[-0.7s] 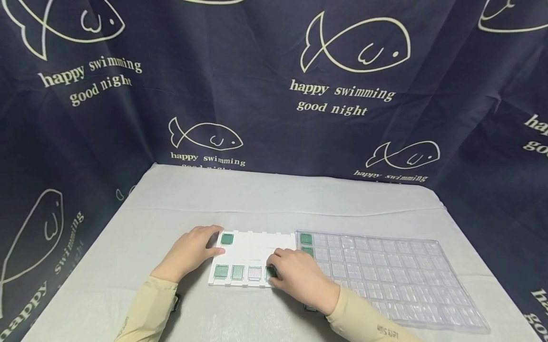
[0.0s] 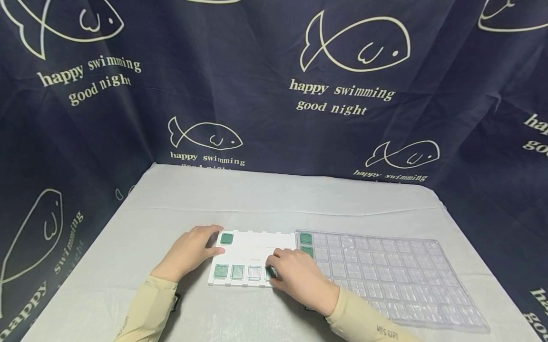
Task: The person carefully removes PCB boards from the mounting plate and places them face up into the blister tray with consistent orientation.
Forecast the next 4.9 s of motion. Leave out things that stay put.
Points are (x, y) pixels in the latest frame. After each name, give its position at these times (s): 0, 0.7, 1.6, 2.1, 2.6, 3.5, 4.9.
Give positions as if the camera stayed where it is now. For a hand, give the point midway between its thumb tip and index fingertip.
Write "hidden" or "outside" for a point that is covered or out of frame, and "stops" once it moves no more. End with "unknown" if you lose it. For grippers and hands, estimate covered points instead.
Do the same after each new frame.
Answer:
small green circuit board: (271, 272) (272, 271) (272, 270) (274, 268) (278, 264) (288, 257) (309, 244)
right hand: (276, 276) (276, 273) (276, 272) (277, 270) (281, 266) (291, 260) (311, 247)

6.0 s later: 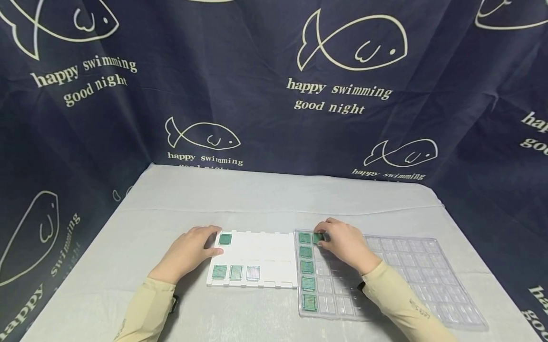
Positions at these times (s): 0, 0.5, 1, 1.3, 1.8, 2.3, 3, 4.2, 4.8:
right hand: (323, 240) (324, 241) (324, 241) (324, 241) (323, 240) (320, 240) (314, 241) (285, 254) (269, 262)

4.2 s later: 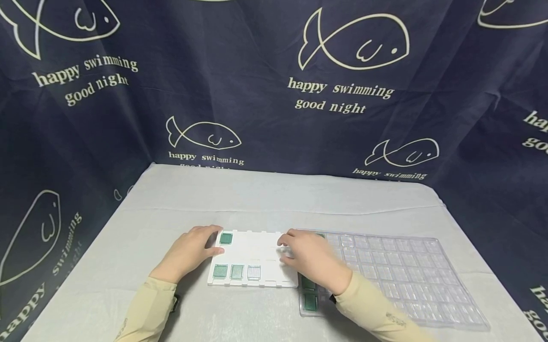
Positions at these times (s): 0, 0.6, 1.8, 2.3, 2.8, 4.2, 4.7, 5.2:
right hand: (286, 254) (270, 262) (257, 273) (260, 274) (260, 274) (262, 272) (264, 270) (268, 269)

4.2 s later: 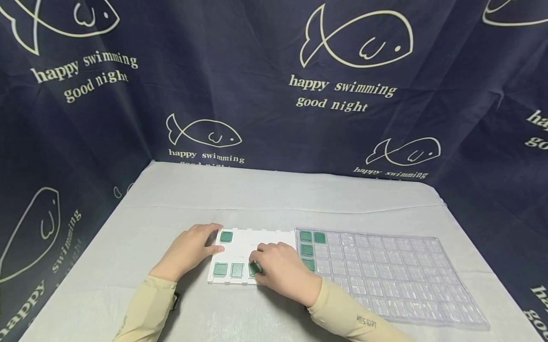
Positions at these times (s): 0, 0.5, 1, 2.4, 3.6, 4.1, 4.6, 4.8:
small green circuit board: (255, 269) (258, 267) (263, 266) (296, 254) (318, 250) stops
right hand: (262, 271) (264, 269) (269, 268) (298, 257) (323, 252) stops

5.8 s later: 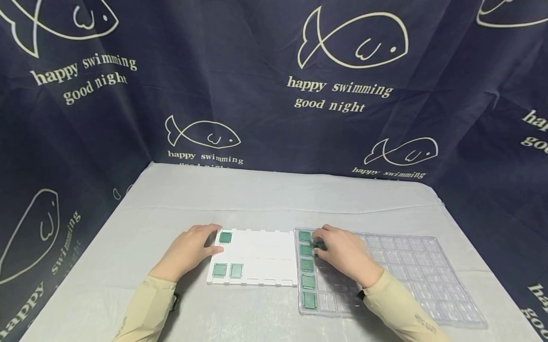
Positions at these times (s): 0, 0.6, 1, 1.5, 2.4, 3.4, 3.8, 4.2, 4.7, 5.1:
right hand: (319, 247) (303, 241) (287, 237) (270, 235) (238, 237) (230, 240) (229, 240) (228, 240) (231, 237) (233, 238)

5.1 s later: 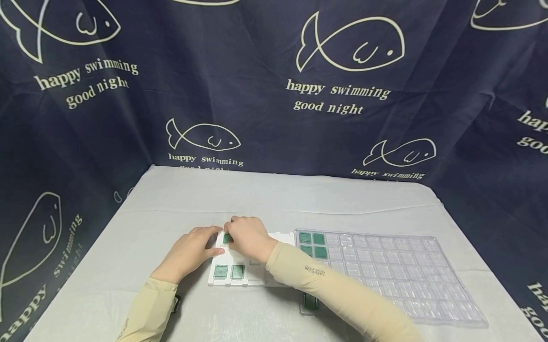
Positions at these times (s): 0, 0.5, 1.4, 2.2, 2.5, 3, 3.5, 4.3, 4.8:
small green circuit board: (229, 237) (232, 239) (249, 244) (265, 246) (271, 248) (279, 249) (291, 251) (306, 255) (313, 259)
right hand: (233, 240) (237, 241) (254, 245) (270, 250) (275, 251) (283, 254) (295, 256) (309, 258) (317, 263)

